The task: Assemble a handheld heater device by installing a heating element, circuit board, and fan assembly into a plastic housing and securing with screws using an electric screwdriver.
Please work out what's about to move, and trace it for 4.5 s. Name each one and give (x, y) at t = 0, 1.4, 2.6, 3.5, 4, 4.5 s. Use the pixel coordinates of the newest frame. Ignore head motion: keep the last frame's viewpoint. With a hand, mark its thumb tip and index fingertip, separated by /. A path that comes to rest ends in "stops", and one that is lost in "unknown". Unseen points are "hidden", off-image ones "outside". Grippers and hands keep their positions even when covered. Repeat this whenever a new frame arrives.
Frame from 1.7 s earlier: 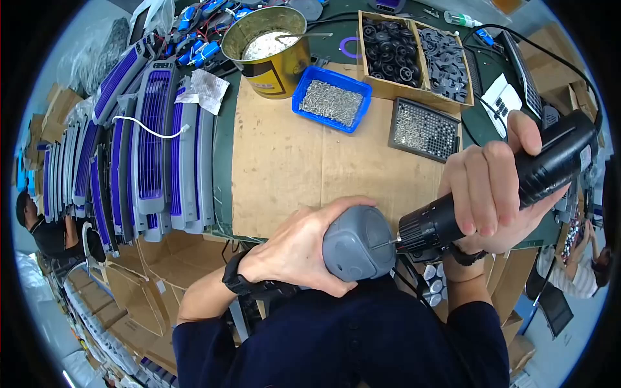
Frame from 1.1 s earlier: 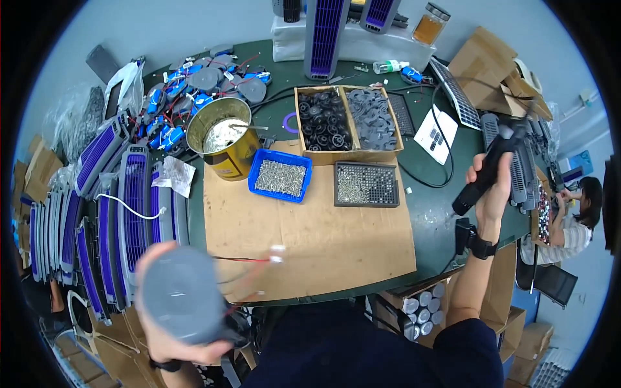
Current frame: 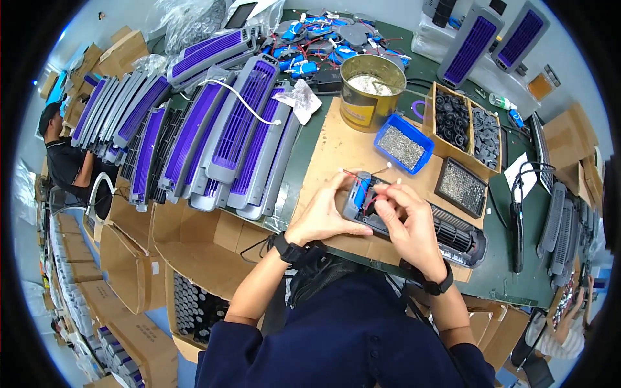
gray fan housing with black rotor: (417, 221) (432, 211) stops
gray cover with purple grille: (241, 116) (251, 176) (295, 214) (269, 148) (297, 130) (322, 117)
left hand: (371, 234)/(360, 174) (212, 214)/(221, 207) (274, 269)/(272, 238) (366, 201)/(334, 121) (286, 170)/(356, 131) (358, 165)/(381, 143)
right hand: (378, 209)/(383, 194) (399, 188)/(392, 177) (382, 184)/(378, 167) (393, 190)/(381, 180) (400, 224)/(406, 220) (393, 208)/(396, 202)

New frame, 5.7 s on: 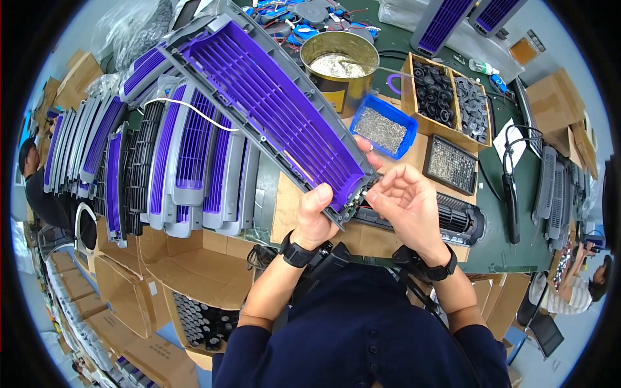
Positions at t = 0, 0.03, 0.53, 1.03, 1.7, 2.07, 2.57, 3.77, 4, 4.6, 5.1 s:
gray cover with purple grille: (272, 112) (271, 111) (261, 100) (263, 107) (328, 107) (333, 108) (260, 122) (244, 91) (247, 89) (268, 84) (251, 109)
left hand: (322, 185)/(358, 138) (325, 187)/(357, 138) (359, 218)/(366, 146) (346, 203)/(356, 140) (355, 212)/(323, 138) (353, 213)/(330, 152) (331, 209)/(309, 166) (293, 200)/(328, 131) (296, 201)/(330, 130) (309, 208)/(337, 136) (261, 187)/(325, 131)
right hand: (369, 195)/(376, 184) (369, 195)/(378, 184) (366, 196)/(388, 178) (365, 196)/(380, 179) (363, 215)/(357, 191) (362, 216)/(358, 192) (369, 190)/(363, 164) (349, 183)/(360, 176) (348, 183)/(364, 175) (354, 186)/(361, 186) (355, 202)/(354, 175)

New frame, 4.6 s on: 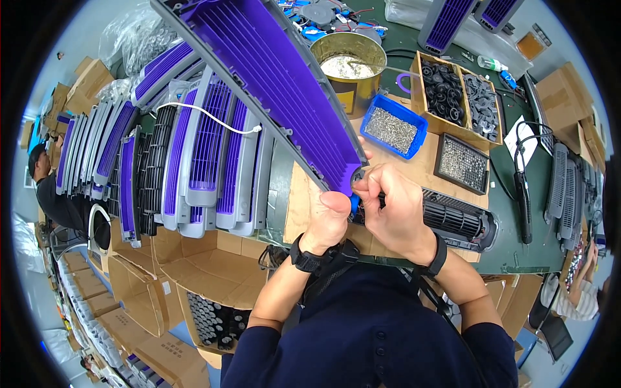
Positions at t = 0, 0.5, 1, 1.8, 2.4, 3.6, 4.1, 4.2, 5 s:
gray cover with purple grille: (277, 87) (261, 112) (257, 118) (251, 130) (255, 125) (264, 110) (274, 115) (271, 109) (270, 88)
left hand: (319, 208)/(347, 136) (272, 188)/(335, 132) (272, 188)/(324, 138) (252, 179)/(294, 131) (263, 175)/(316, 134) (311, 193)/(341, 137) (284, 181)/(343, 134) (287, 182)/(343, 135) (320, 185)/(356, 143)
right hand: (365, 186)/(371, 186) (367, 202)/(365, 175) (349, 206)/(356, 188) (368, 189)/(368, 192) (375, 186)/(370, 178) (359, 207)/(371, 193) (355, 207)/(368, 194) (353, 205)/(367, 194) (363, 206)/(354, 185)

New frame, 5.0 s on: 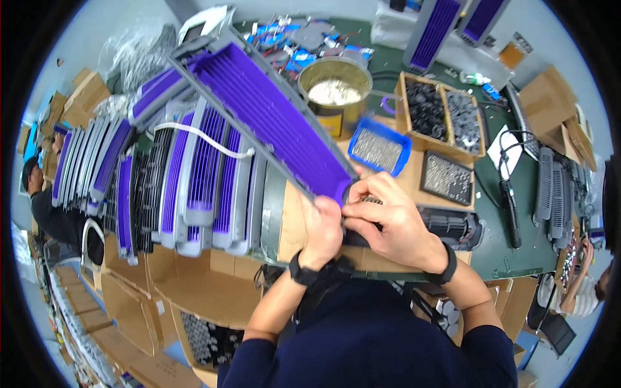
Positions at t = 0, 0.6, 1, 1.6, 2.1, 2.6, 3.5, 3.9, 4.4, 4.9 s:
gray fan housing with black rotor: (427, 225) (439, 246) (441, 277) (459, 251) (461, 214) (367, 247) (393, 250) (400, 255) (401, 235) (396, 228)
gray cover with purple grille: (270, 118) (580, 139) hidden hidden hidden (446, 59) (350, 114) (378, 128) (448, 191) (418, 201)
left hand: (314, 205)/(345, 167) (381, 259)/(409, 178) (423, 325)/(440, 242) (235, 206)/(220, 202) (272, 210)/(254, 197) (345, 274)/(322, 159) (348, 208)/(340, 144) (351, 261)/(371, 207) (363, 251)/(364, 187) (378, 251)/(372, 178)
right hand: (353, 223)/(345, 205) (471, 305)/(471, 88) unknown

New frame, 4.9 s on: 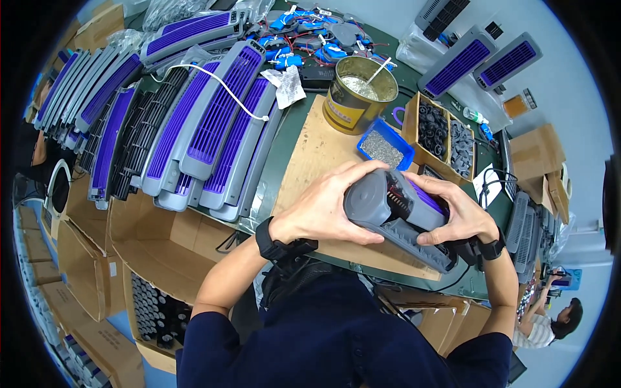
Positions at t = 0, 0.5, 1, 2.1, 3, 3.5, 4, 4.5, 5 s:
gray fan housing with black rotor: (396, 221) (382, 204) (366, 211) (145, 151) (150, 138) (150, 136) (151, 135) (154, 135) (228, 135)
gray cover with purple grille: (422, 199) (403, 197) (380, 235) (146, 158) (153, 144) (159, 138) (161, 136) (164, 139) (232, 151)
white charging cable: (221, 83) (221, 83) (221, 83) (202, 66) (202, 67) (199, 68) (200, 68) (207, 67) (232, 74)
left hand: (378, 239)/(386, 168) (391, 224)/(381, 154) (342, 237)/(351, 199) (179, 156)/(157, 133) (196, 141)/(168, 126) (211, 130)/(187, 121) (211, 129)/(187, 119) (219, 128)/(195, 122) (298, 164)/(275, 142)
right hand: (423, 244)/(403, 173) (391, 240)/(400, 163) (413, 273)/(405, 216) (265, 96)/(259, 90) (267, 104)/(268, 86) (276, 94)/(264, 111) (277, 95)/(267, 110) (280, 84)/(276, 104) (348, 143)/(327, 137)

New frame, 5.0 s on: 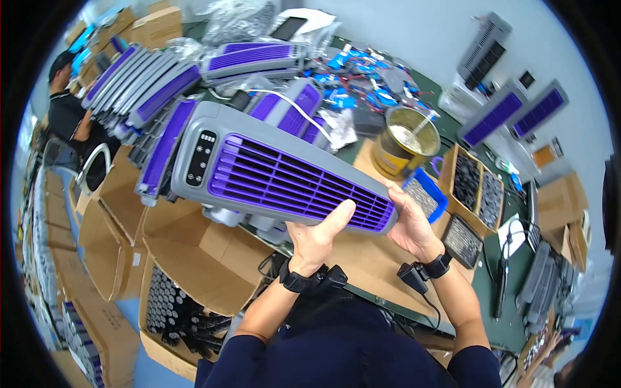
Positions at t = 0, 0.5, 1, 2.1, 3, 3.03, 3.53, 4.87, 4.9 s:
gray fan housing with black rotor: (289, 167) (397, 221) (402, 230) (396, 234) (391, 233) (392, 234) (390, 250) (414, 254) (414, 254)
gray cover with purple grille: (291, 181) (401, 239) (405, 250) (398, 253) (397, 257) (395, 259) (387, 277) (420, 236) (420, 236)
left hand: (349, 203)/(332, 181) (391, 223)/(351, 169) (394, 232)/(358, 179) (386, 233)/(355, 181) (386, 239)/(359, 179) (386, 249)/(365, 180) (381, 259)/(382, 208) (409, 189)/(407, 186) (409, 190)/(408, 187)
right hand: (390, 189)/(373, 181) (460, 257)/(453, 250) (462, 265)/(458, 260) (459, 271)/(454, 262) (452, 277)/(449, 256) (444, 287)/(447, 256) (430, 302)/(436, 253) (419, 201)/(420, 196) (420, 200)/(419, 195)

